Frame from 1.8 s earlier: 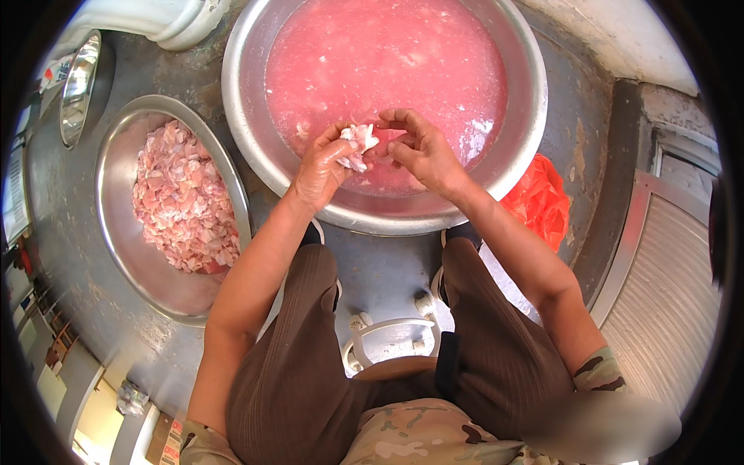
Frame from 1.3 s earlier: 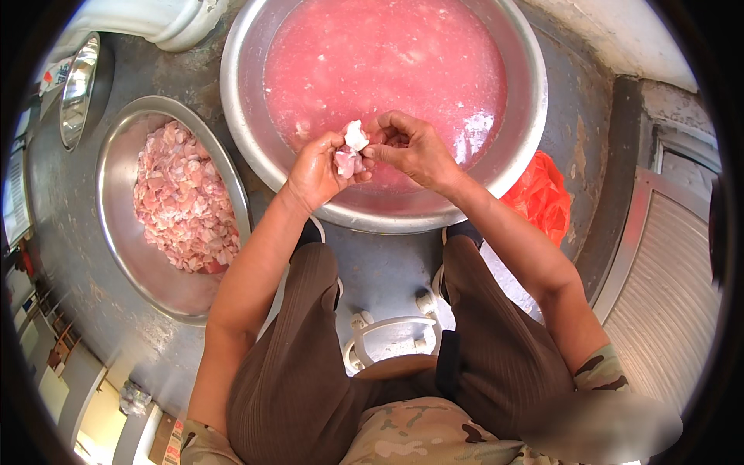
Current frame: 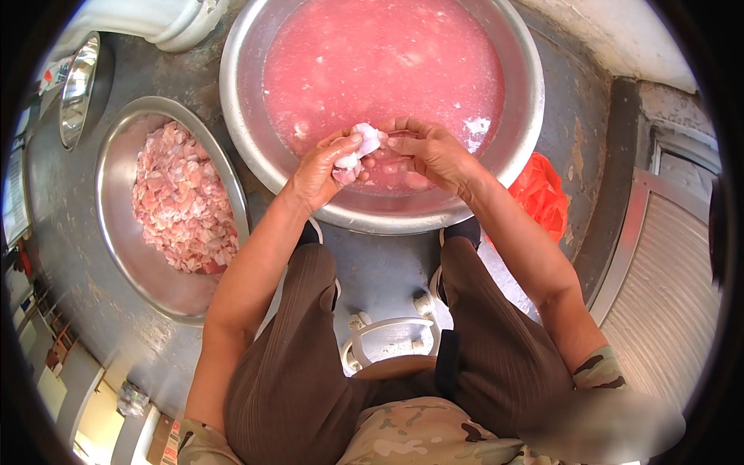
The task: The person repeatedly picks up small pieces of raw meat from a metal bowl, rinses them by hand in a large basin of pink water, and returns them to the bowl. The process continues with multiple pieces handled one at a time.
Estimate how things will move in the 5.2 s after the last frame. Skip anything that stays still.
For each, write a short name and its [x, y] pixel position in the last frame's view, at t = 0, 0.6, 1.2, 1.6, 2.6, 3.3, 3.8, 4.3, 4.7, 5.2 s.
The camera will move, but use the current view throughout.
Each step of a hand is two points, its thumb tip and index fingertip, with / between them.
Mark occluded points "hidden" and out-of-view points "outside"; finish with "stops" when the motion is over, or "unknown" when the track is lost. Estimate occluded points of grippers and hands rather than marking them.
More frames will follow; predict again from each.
handful of raw meat pieces: hidden hidden [355, 179] [378, 190] [385, 153] [368, 140] [354, 132] [350, 136] [344, 136] [368, 146]
left hand: [355, 135]/[369, 133] [334, 132]/[353, 126] [188, 166]/[181, 153] [349, 165]/[353, 157] [361, 141]/[369, 138] [350, 143]/[356, 126] [338, 126]/[352, 116] [335, 125]/[354, 113] [330, 120]/[355, 114] [332, 122]/[345, 120]
right hand: [388, 141]/[380, 132] [393, 125]/[380, 115] [334, 159]/[331, 170] [363, 182]/[358, 180] [391, 137]/[388, 146] [375, 143]/[377, 137] [373, 153]/[361, 139] [366, 145]/[371, 147] [362, 139]/[361, 144] [385, 134]/[372, 134]

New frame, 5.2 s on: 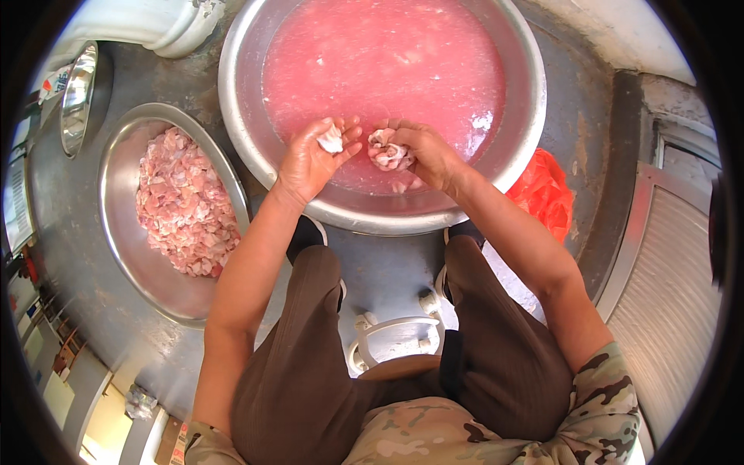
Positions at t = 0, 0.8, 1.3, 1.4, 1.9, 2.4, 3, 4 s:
left hand: [333, 124]/[346, 121] [358, 144]/[371, 136] [353, 140]/[362, 121] [354, 140]/[364, 123] [358, 133]/[369, 132] [351, 129]/[363, 126] [348, 127]/[348, 121] [346, 123]/[362, 125]
right hand: [386, 134]/[373, 134] [391, 118]/[386, 120] [381, 143]/[379, 140] [382, 140]/[380, 137] [375, 143]/[379, 138] [369, 143]/[375, 141] [375, 135]/[367, 139] [387, 126]/[378, 122]

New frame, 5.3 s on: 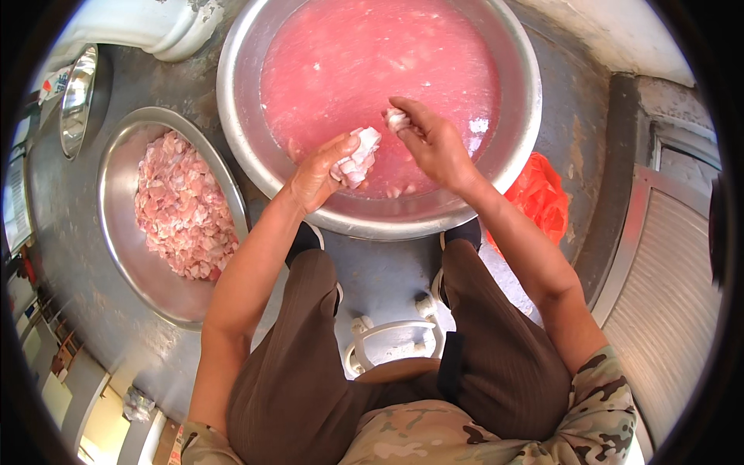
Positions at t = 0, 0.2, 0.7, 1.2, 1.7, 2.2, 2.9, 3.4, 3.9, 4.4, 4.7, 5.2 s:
handful of raw meat pieces: [359, 155] [353, 164] [361, 152] [335, 161] hidden hidden hidden hidden hidden hidden hidden hidden
handful of raw meat pieces: hidden hidden hidden hidden hidden [384, 180] [382, 157] [387, 164] [382, 165] [379, 161] [376, 154] [384, 157]
left hand: [358, 143]/[373, 140] [354, 141]/[370, 142] [351, 142]/[371, 137] [313, 150]/[353, 144] [160, 201]/[146, 190] [359, 171]/[364, 150] [364, 146]/[364, 144] [373, 164]/[383, 153] [369, 152]/[382, 152] [373, 152]/[378, 138] [365, 156]/[368, 138] [363, 150]/[370, 146]
right hand: [399, 137]/[390, 102] [387, 157]/[362, 114] [385, 136]/[380, 137] [379, 126]/[370, 126] [341, 189]/[332, 167] [382, 167]/[374, 166] [388, 166]/[377, 145] [395, 152]/[383, 145] [394, 160]/[389, 145] [398, 165]/[384, 149] [417, 149]/[404, 136] [412, 134]/[402, 131]

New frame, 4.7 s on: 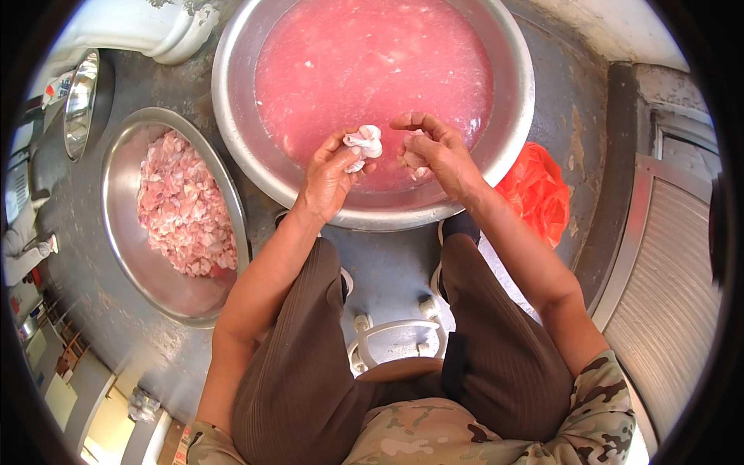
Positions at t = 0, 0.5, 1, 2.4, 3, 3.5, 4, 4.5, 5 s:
handful of raw meat pieces: [367, 146] [376, 150] [368, 147] [205, 190] [209, 189] [208, 189] hidden hidden hidden
handful of raw meat pieces: hidden hidden hidden [375, 173] [390, 173] [391, 161] [392, 148] [383, 141] [383, 142]
left hand: [357, 149]/[360, 131] [355, 143]/[362, 139] [364, 140]/[367, 133] [179, 184]/[206, 167] [182, 183]/[212, 163] [182, 182]/[213, 165] [161, 209]/[181, 182] [378, 155]/[371, 135] [348, 139]/[355, 128]
right hand: [407, 140]/[395, 127] [404, 126]/[394, 124] [387, 131]/[381, 143] [379, 179]/[369, 159] [383, 171]/[379, 159] [399, 170]/[393, 155] [400, 126]/[382, 130] [392, 119]/[374, 124] [393, 134]/[389, 135]

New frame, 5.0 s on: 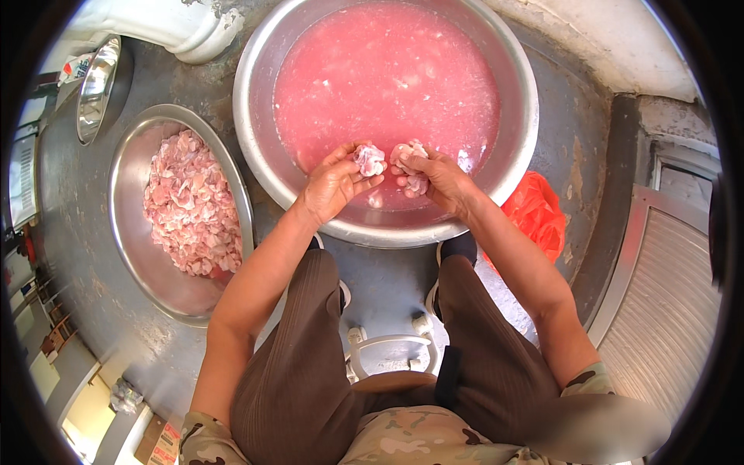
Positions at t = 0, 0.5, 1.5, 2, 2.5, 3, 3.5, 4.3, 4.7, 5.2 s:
handful of raw meat pieces: [393, 163] [388, 160] [394, 171] [389, 169] [393, 173] [385, 177] [371, 172] [372, 170] [372, 171] [378, 176]
left hand: [360, 157]/[368, 147] [351, 147]/[379, 158] [368, 164]/[371, 163] [354, 152]/[360, 150] [353, 149]/[361, 152] [389, 182]/[390, 156] [365, 157]/[381, 158] [356, 156]/[382, 157] [355, 148]/[386, 156] [360, 158]/[386, 164]
right hand: [403, 156]/[398, 156] [388, 161]/[391, 154] [388, 172]/[383, 168] [399, 152]/[391, 164] [410, 149]/[397, 164] [391, 175]/[380, 181] [404, 176]/[395, 161] [404, 159]/[396, 170] [406, 162]/[395, 172] [410, 163]/[394, 176]

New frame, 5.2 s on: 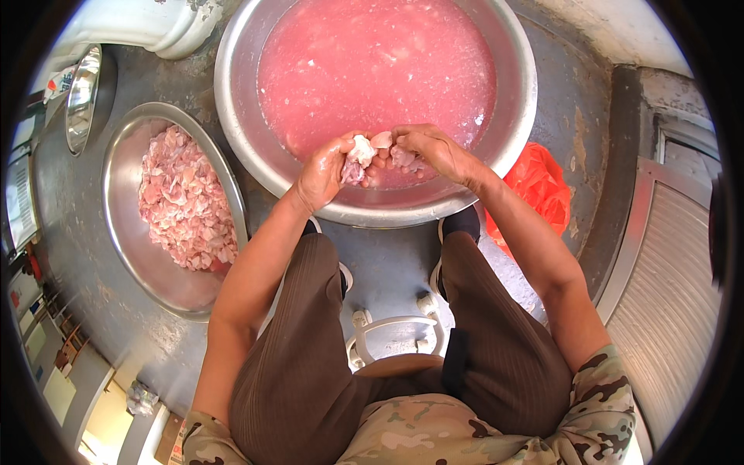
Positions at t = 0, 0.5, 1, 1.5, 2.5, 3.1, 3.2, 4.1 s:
handful of raw meat pieces: [371, 153] [374, 144] [366, 144] [361, 137] stops
left hand: [350, 136]/[378, 141] [344, 129]/[375, 136] [354, 128]/[377, 131] [359, 143]/[359, 125] [355, 146]/[356, 124] [362, 140]/[366, 123] [362, 141]/[367, 125] [361, 154]/[363, 127]
right hand: [403, 137]/[388, 152] [410, 122]/[395, 120] [391, 142]/[380, 115] [383, 155]/[380, 113] [397, 136]/[384, 127] [385, 129]/[379, 148] [381, 129]/[377, 155] [385, 144]/[375, 135]

